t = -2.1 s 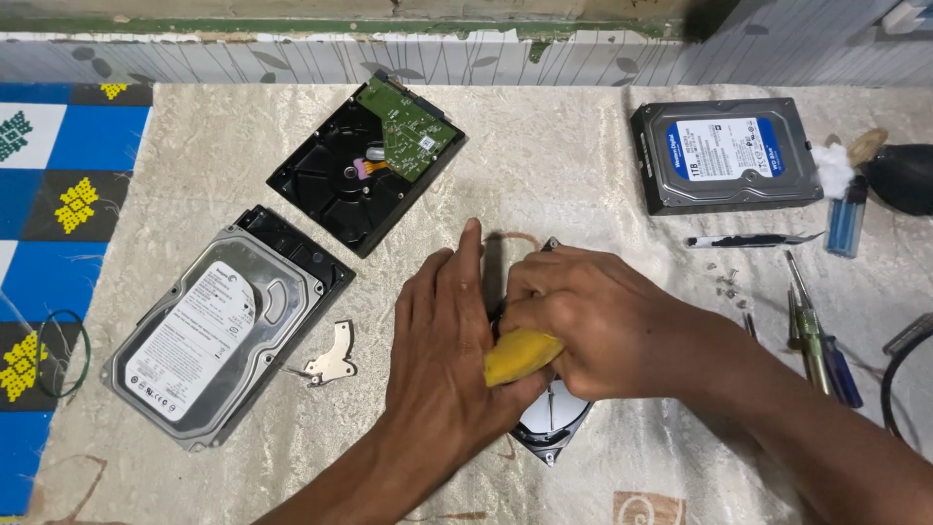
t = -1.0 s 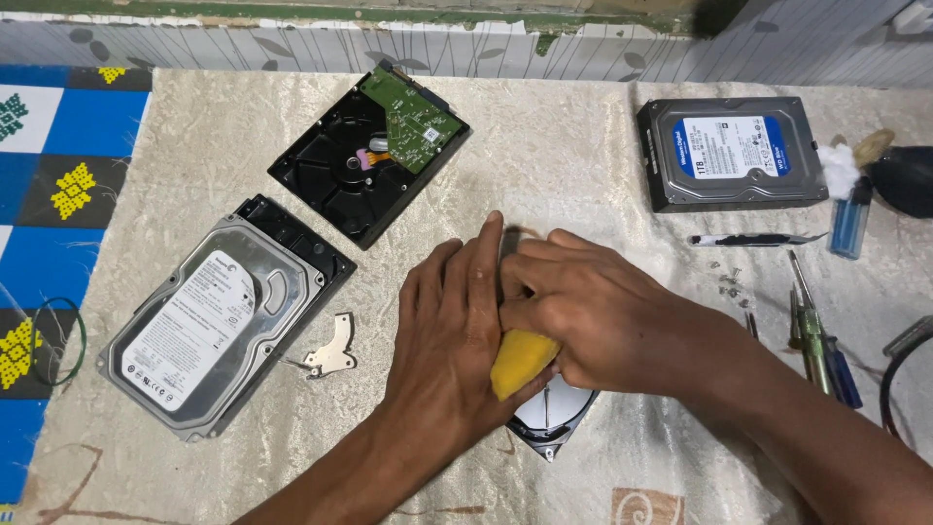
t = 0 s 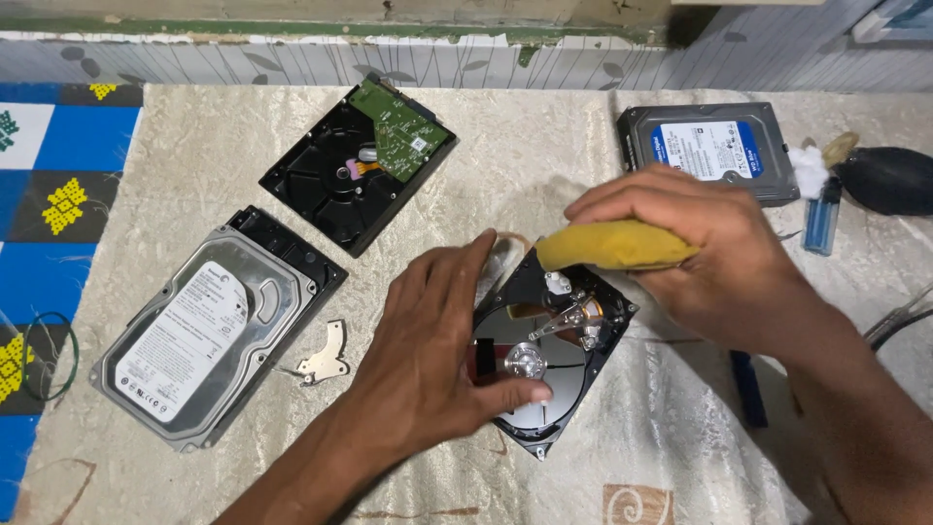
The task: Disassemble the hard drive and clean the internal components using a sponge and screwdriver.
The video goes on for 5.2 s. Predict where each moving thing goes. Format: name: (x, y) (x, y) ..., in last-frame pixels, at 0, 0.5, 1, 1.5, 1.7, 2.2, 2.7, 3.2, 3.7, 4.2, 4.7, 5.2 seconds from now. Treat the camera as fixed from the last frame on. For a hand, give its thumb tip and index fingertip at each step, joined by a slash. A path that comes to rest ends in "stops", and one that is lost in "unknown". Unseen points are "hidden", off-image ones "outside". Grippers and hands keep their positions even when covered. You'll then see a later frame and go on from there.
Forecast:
yellow sponge: (615, 245) (659, 311) (683, 350) (608, 383) (606, 382) (608, 383) (605, 385) (605, 386) (610, 392) stops
open hard drive with exposed platter: (547, 343) (562, 351) (544, 373) (528, 367) (526, 365) (533, 364) (532, 365) (531, 364) (550, 361) (540, 359) stops
left hand: (554, 395)/(497, 236) (525, 446)/(567, 266) (523, 333)/(530, 229) (534, 347)/(534, 248) (527, 338)/(529, 241) (527, 347)/(537, 244) (524, 344)/(520, 244) (525, 332)/(512, 236) (521, 391)/(531, 349) (516, 376)/(531, 334) (507, 388)/(538, 349) (500, 386)/(530, 343)
right hand: (602, 259)/(578, 230) (641, 336)/(622, 333) (708, 343)/(631, 327) (586, 416)/(546, 373) (584, 417)/(548, 374) (585, 416)/(547, 372) (584, 418)/(545, 371) (582, 423)/(550, 376) (593, 434)/(553, 375) (590, 431)/(550, 376) (589, 440)/(546, 373) (587, 428)/(552, 372)

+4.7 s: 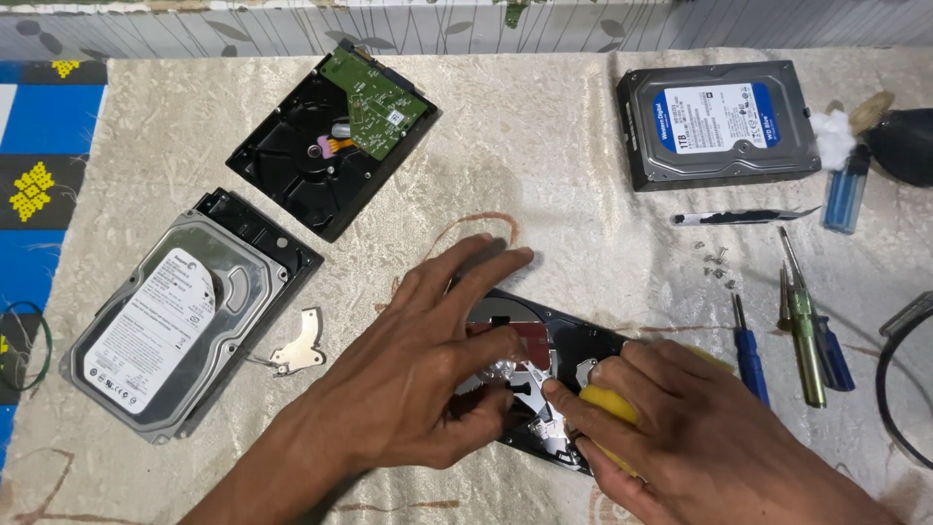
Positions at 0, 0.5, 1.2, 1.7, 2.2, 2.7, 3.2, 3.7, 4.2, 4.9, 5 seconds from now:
yellow sponge: (612, 405) (613, 404) (613, 405) (612, 402) (613, 401) (622, 360) (569, 349) (553, 360) (552, 365) (562, 369) (549, 388)
open hard drive with exposed platter: (534, 376) (533, 372) (535, 374) (533, 372) (530, 374) (512, 376) (497, 376) (489, 370) (492, 374) (504, 383) (497, 384)
left hand: (499, 403)/(533, 360) (489, 403)/(523, 356) (501, 392)/(524, 346) (504, 395)/(529, 342) (489, 391)/(524, 352) (466, 333)/(474, 287) (464, 332)/(475, 295) (463, 330)/(473, 289) (463, 328)/(483, 288) (467, 338)/(481, 292) (477, 350)/(487, 287)
right hand: (590, 452)/(542, 386) (588, 440)/(549, 384) (587, 441)/(554, 389) (589, 440)/(555, 388) (590, 443)/(550, 386) (587, 412)/(558, 345) (534, 403)/(512, 346) (516, 427)/(513, 344) (510, 424)/(517, 356) (568, 410)/(549, 322) (548, 433)/(541, 351)

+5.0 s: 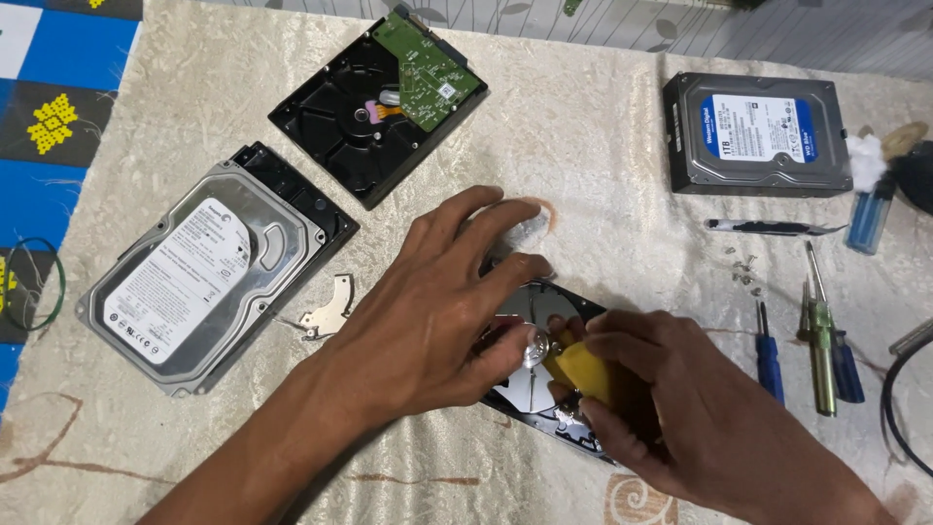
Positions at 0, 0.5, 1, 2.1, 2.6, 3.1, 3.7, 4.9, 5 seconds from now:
yellow sponge: (595, 373) (545, 433) (506, 432) (601, 456) (575, 475) (582, 426) (632, 431) (569, 450) (601, 462)
open hard drive with exposed platter: (545, 366) (544, 350) (550, 350) (552, 357) (558, 350) (556, 353) (558, 366) stops
left hand: (526, 331)/(542, 268) (527, 348)/(535, 227) (534, 356)/(532, 207) (531, 356)/(545, 204) (530, 352)/(551, 206) (537, 352)/(554, 207) (536, 350)/(540, 200) (535, 352)/(541, 207) (536, 354)/(533, 203)
right hand: (588, 418)/(593, 336) (528, 485)/(530, 376) (532, 444)/(490, 394) (610, 477)/(573, 445) (546, 491)/(568, 462) (631, 458)/(561, 393) (692, 433)/(604, 379) (604, 466)/(545, 431) (613, 442)/(575, 424)

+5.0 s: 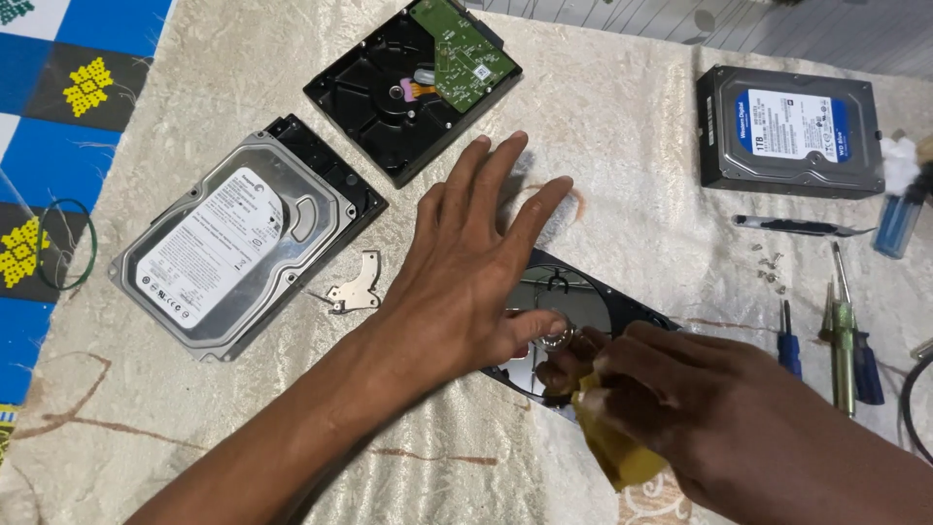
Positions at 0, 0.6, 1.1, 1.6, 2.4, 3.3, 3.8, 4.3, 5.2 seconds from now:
yellow sponge: (618, 440) (528, 413) (533, 418) (535, 416) (543, 427) (580, 441) (562, 435) (616, 434) (697, 458)
open hard drive with exposed platter: (574, 340) (571, 329) (575, 333) (575, 331) (579, 334) (574, 348) (568, 341) (569, 351) (584, 361)
left hand: (554, 334)/(562, 179) (551, 324)/(565, 188) (549, 326)/(571, 186) (543, 320)/(572, 189) (553, 328)/(569, 202) (551, 334)/(560, 190) (544, 331)/(565, 194) (551, 331)/(568, 197) (565, 333)/(583, 192)
right hand: (631, 422)/(593, 402) (542, 403)/(507, 368) (562, 411)/(508, 376) (553, 398)/(505, 369) (555, 435)/(521, 376) (581, 439)/(575, 405) (557, 506)/(551, 390) (622, 420)/(594, 392) (727, 492)/(649, 373)

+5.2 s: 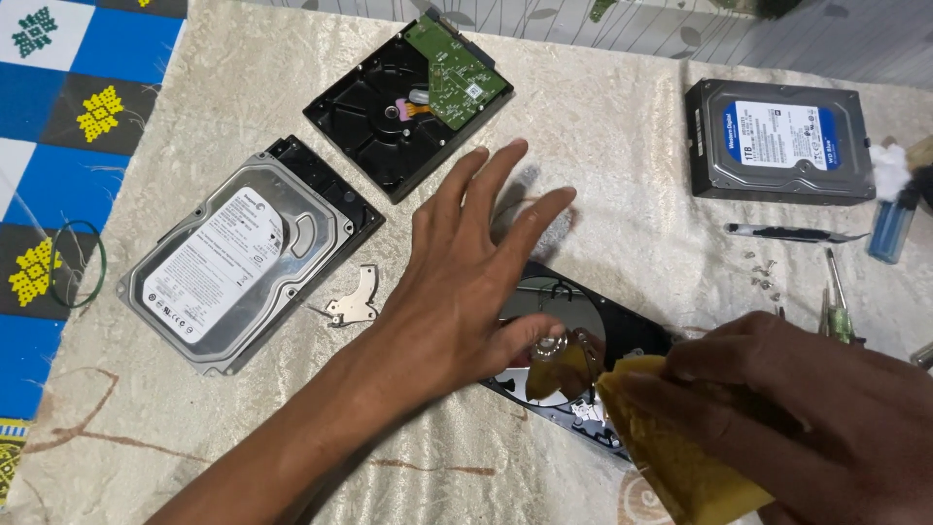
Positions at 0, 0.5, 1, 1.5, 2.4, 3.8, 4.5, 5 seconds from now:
yellow sponge: (678, 449) (513, 419) (526, 426) (629, 434) (564, 446) (655, 384) (556, 450) (559, 451)
open hard drive with exposed platter: (573, 360) (566, 344) (561, 347) (560, 361) (553, 353) (567, 362) (562, 353) (564, 350)
left hand: (556, 334)/(568, 195) (539, 333)/(564, 202) (539, 337)/(563, 198) (554, 326)/(560, 198) (521, 325)/(563, 190) (538, 329)/(564, 201) (535, 339)/(558, 194) (536, 338)/(547, 190)
right hand: (706, 482)/(632, 368) (533, 383)/(487, 361) (544, 416)/(517, 381) (617, 468)/(610, 372) (573, 442)/(554, 395) (696, 374)/(627, 320) (561, 442)/(549, 410) (563, 437)/(548, 396)

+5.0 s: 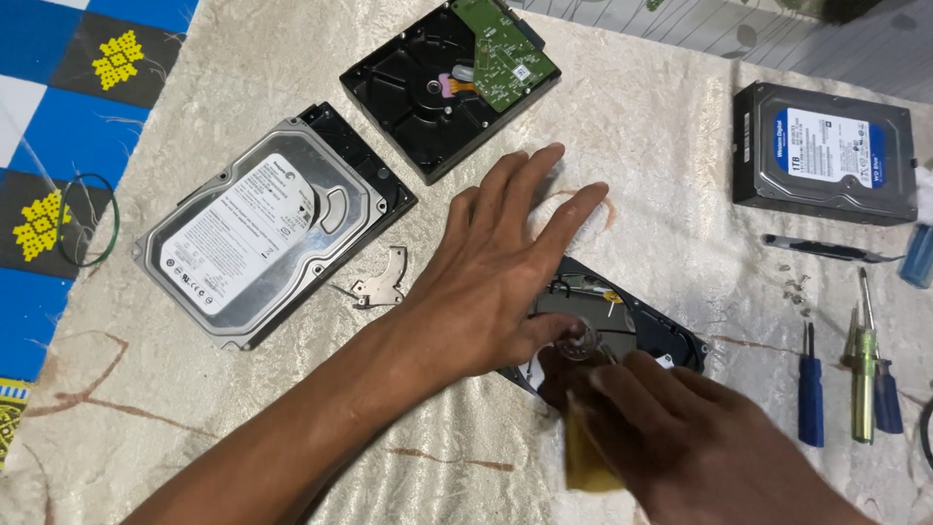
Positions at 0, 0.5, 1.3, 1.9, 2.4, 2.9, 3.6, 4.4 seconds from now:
yellow sponge: (589, 449) (670, 428) (646, 407) (668, 437) (621, 461) (600, 448) (551, 430) (586, 459)
left hand: (565, 334)/(596, 185) (592, 337)/(624, 195) (581, 334)/(618, 202) (587, 334)/(615, 201) (561, 334)/(613, 201) (566, 334)/(605, 198) (570, 340)/(607, 204) (564, 342)/(603, 196)
right hand: (593, 436)/(580, 394) (693, 438)/(624, 337) (667, 430)/(612, 337) (668, 456)/(641, 383) (617, 466)/(603, 413) (597, 448)/(573, 396) (596, 424)/(534, 384) (577, 477)/(564, 416)

